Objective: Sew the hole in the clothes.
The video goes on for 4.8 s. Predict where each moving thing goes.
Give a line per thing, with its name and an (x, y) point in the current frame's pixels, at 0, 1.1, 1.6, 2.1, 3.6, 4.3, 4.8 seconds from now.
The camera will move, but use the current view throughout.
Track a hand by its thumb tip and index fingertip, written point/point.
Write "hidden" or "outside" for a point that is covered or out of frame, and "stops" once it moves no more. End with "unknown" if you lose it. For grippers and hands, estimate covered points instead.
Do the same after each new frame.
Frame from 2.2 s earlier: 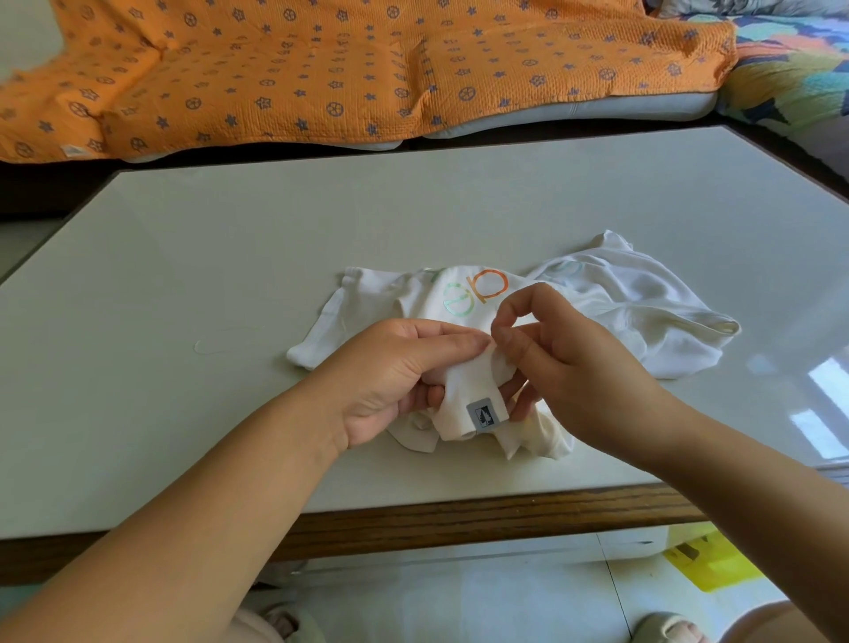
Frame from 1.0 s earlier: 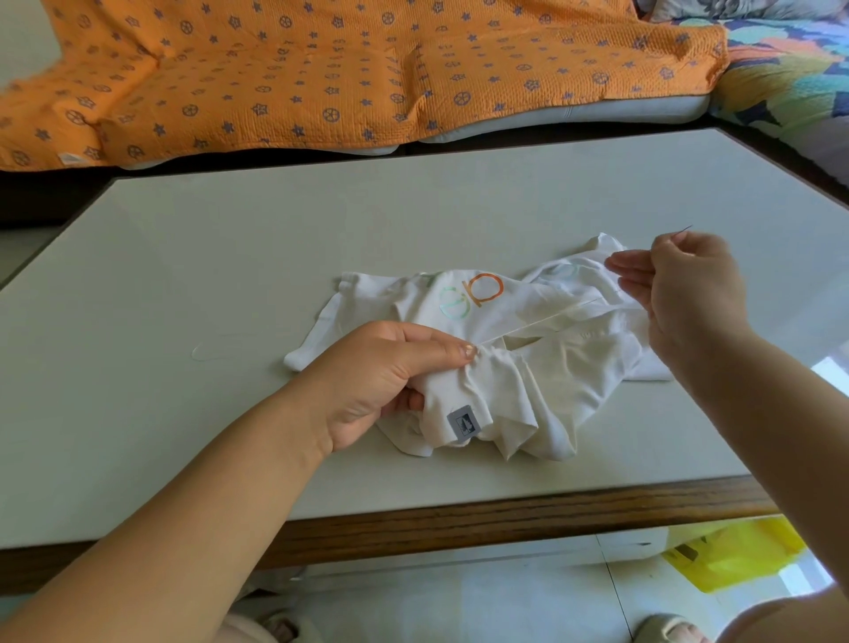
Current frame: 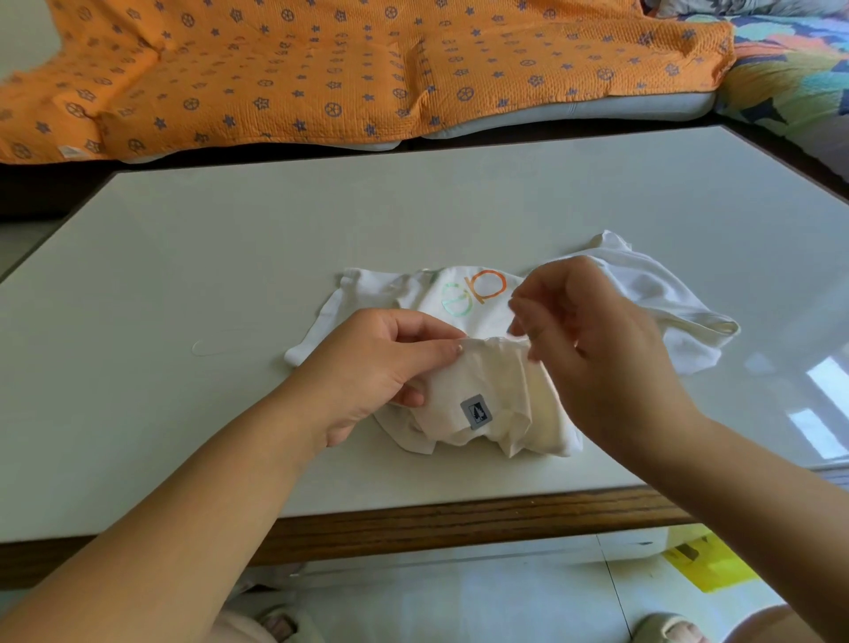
white printed T-shirt: (504, 350) (481, 373) (468, 380) (506, 359) (484, 365) (479, 371) (479, 370)
sewing needle with thread: (512, 300) (475, 347) (483, 342) (507, 326) (474, 341) (470, 347) (470, 346)
left hand: (461, 346)/(470, 346) (460, 343)/(463, 344) (476, 355)/(491, 344) (486, 360)/(498, 355) (454, 349)/(463, 350) (450, 344)/(459, 346) (448, 344)/(457, 344)
right hand: (512, 311)/(517, 318) (490, 356)/(481, 365) (485, 345)/(493, 347) (519, 309)/(515, 319) (492, 340)/(480, 347) (488, 353)/(480, 371) (490, 349)/(481, 366)

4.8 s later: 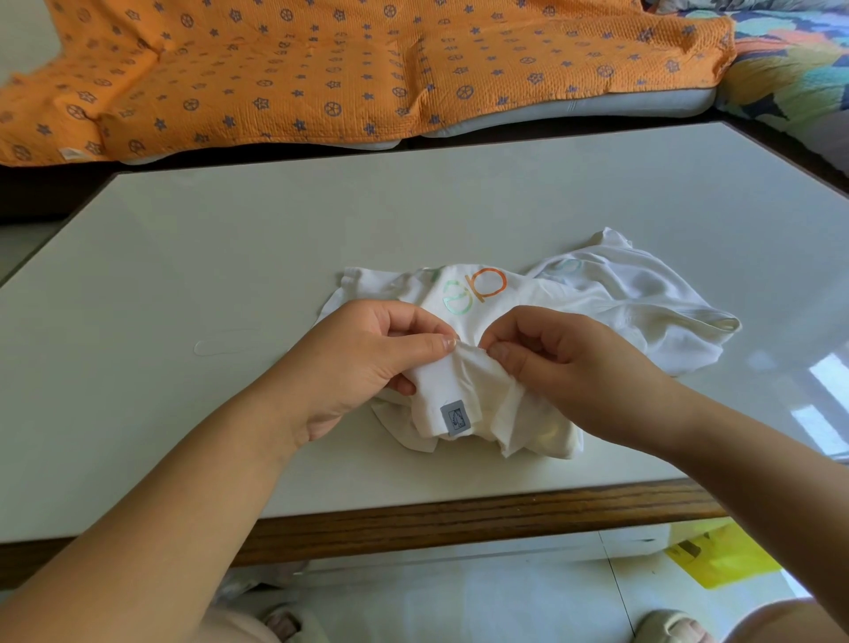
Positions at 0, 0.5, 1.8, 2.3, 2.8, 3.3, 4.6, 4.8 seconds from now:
white printed T-shirt: (480, 369) (481, 369) (486, 365) (488, 375) (509, 351) stops
sewing needle with thread: (471, 345) (473, 345) (480, 336) (473, 325) (584, 237) (657, 206) (516, 312) (512, 317)
left hand: (449, 343)/(458, 343) (450, 343)/(459, 343) (480, 346)/(481, 351) (490, 355)/(486, 357) (475, 355)/(481, 358) (466, 361)/(473, 366) (472, 347)/(475, 346) (471, 347)/(475, 347)
right hand: (491, 347)/(482, 364) (489, 349)/(482, 368) (482, 340)/(479, 355) (487, 343)/(475, 343) (570, 249)/(579, 251) (653, 216)/(649, 216) (529, 317)/(534, 330) (528, 310)/(528, 316)

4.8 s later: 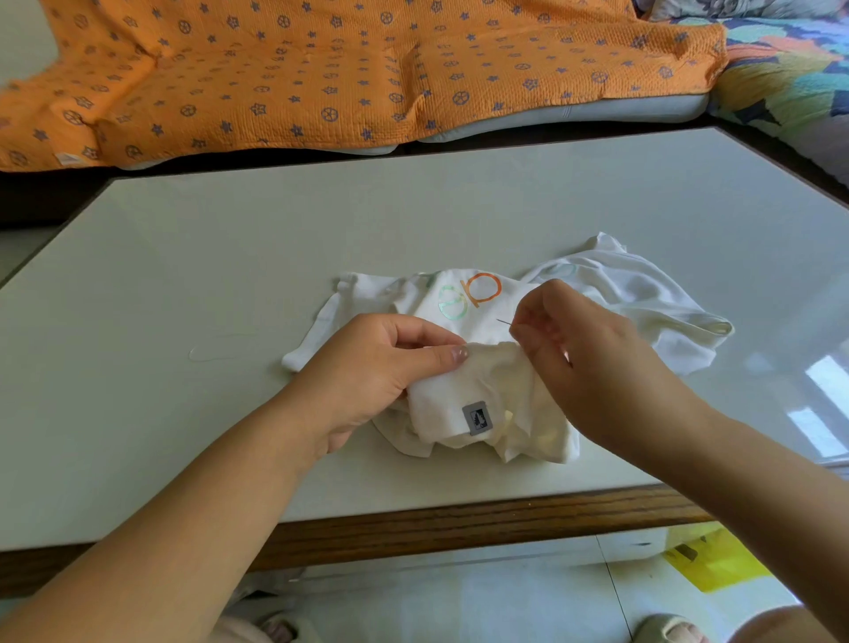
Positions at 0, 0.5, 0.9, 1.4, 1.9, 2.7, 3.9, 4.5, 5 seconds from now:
white printed T-shirt: (501, 355) (474, 370) (471, 371) (478, 375) (475, 330) (510, 356) (486, 355) (508, 354) (505, 355)
sewing needle with thread: (505, 322) (482, 356) (479, 350) (479, 337) (496, 326) (629, 227) (497, 370) (651, 217) (563, 250)
left hand: (466, 351)/(469, 351) (464, 345)/(468, 349) (463, 344)/(467, 348) (479, 351)/(483, 350) (485, 362)/(507, 358) (485, 372)/(492, 370) (462, 341)/(468, 344) (469, 358)/(479, 359) (470, 357)/(479, 357)
right hand: (521, 315)/(522, 321) (491, 357)/(485, 364) (491, 356)/(481, 362) (492, 347)/(493, 362) (488, 343)/(484, 353) (613, 236)/(612, 241) (499, 373)/(510, 384) (633, 231)/(625, 234) (562, 257)/(565, 267)

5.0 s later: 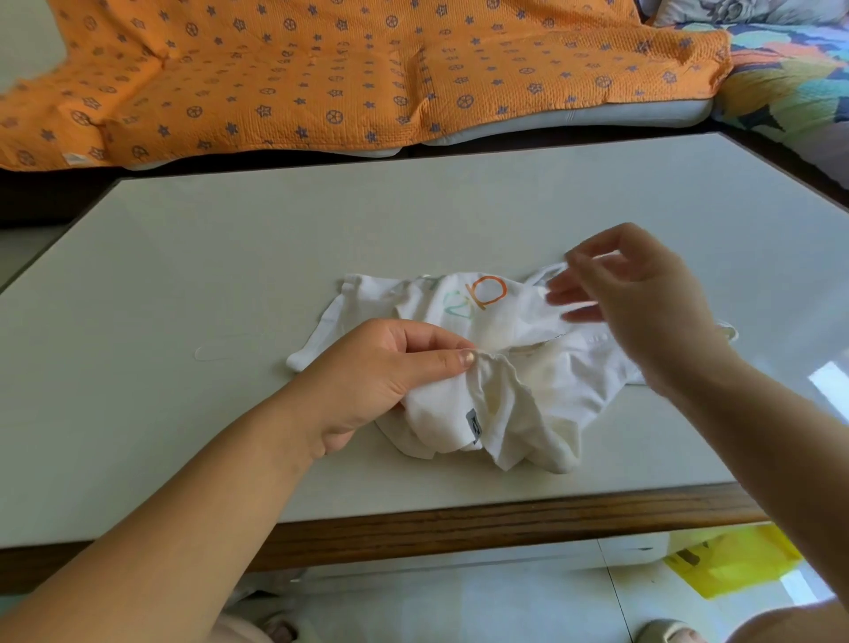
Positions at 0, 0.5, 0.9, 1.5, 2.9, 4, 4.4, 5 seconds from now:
white printed T-shirt: (509, 358) (480, 376) (477, 377) (476, 378) (505, 360) (497, 363) stops
sewing needle with thread: (568, 255) (483, 339) (476, 356) (476, 365) (531, 286) (513, 318) (504, 317) (509, 330)
left hand: (474, 359)/(483, 360) (468, 366)/(479, 362) (460, 363)/(469, 358) (464, 364)/(472, 365) (476, 364)/(478, 362) (460, 351)/(462, 351) (465, 361)/(463, 356) (466, 357)/(467, 357)
right hand: (567, 261)/(569, 271) (488, 356)/(488, 361) (487, 363)/(481, 375) (486, 372)/(479, 381) (536, 281)/(530, 292) (518, 317)/(518, 325) (514, 330)/(515, 341) (508, 349)/(508, 357)

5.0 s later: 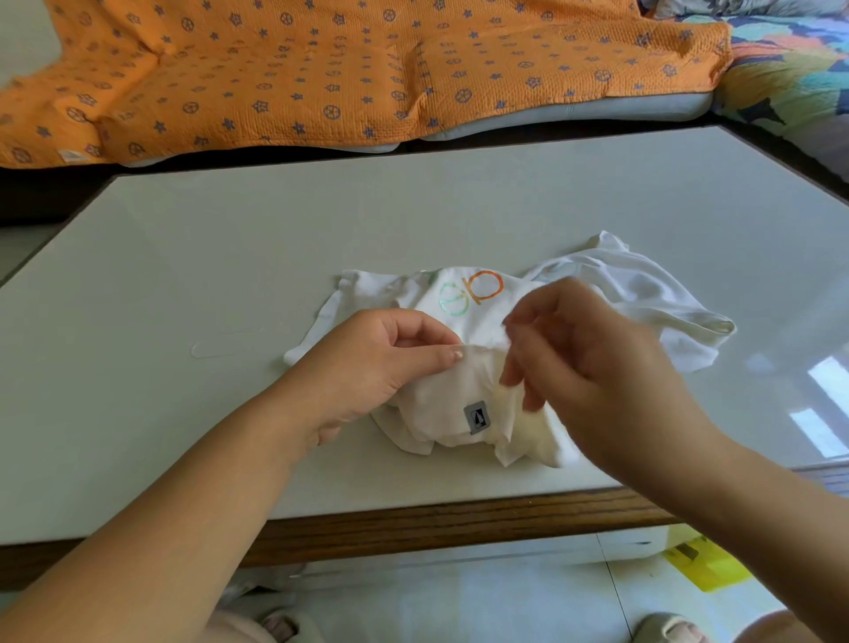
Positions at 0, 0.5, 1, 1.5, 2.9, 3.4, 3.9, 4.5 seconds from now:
white printed T-shirt: (494, 353) (490, 330) (493, 330) (487, 331) (502, 354) (503, 353) (468, 359) (507, 355)
sewing needle with thread: (505, 325) (479, 363) (482, 362) (480, 349) (600, 232) (566, 241) (478, 344) (602, 233)
left hand: (463, 352)/(464, 353) (458, 351)/(465, 354) (462, 355)/(468, 356) (472, 361)/(481, 348) (470, 365)/(480, 364) (461, 356)/(474, 358) (447, 327)/(456, 332) (464, 352)/(475, 353)
right hand: (504, 344)/(504, 352) (496, 372)/(475, 377) (499, 377)/(475, 374) (488, 357)/(484, 370) (585, 241)/(581, 248) (567, 250)/(562, 257) (483, 355)/(497, 367) (591, 245)/(591, 242)

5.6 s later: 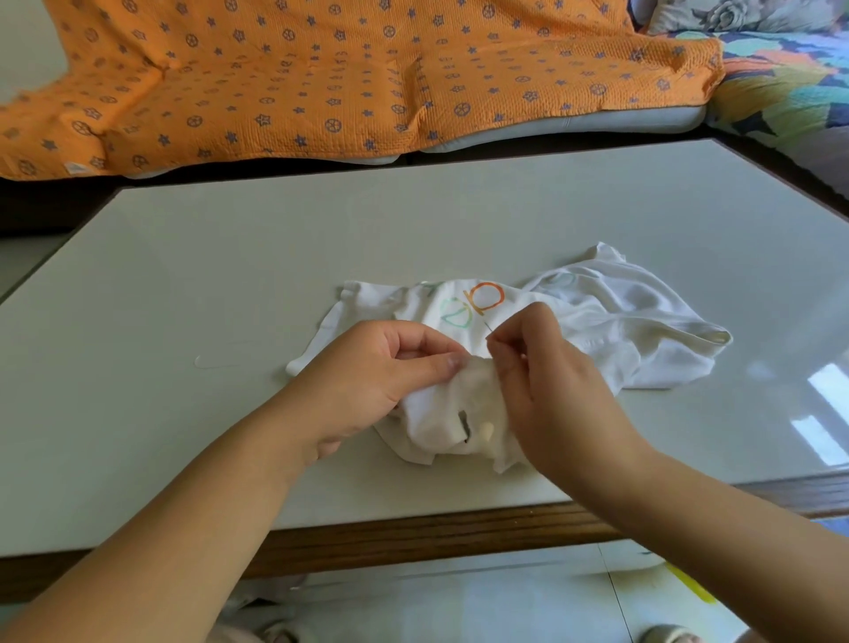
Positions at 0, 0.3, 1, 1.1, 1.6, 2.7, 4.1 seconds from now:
white printed T-shirt: (483, 369) (482, 372) (470, 382) (469, 381) (471, 383) (482, 378) (495, 368)
sewing needle with thread: (487, 326) (478, 341) (463, 362) (463, 362) (463, 364) (474, 345) (512, 318)
right hand: (496, 339)/(502, 353) (492, 351)/(487, 361) (487, 368)/(465, 379) (485, 366)/(466, 379) (483, 368)/(467, 384) (479, 347)/(485, 359) (523, 312)/(522, 326)

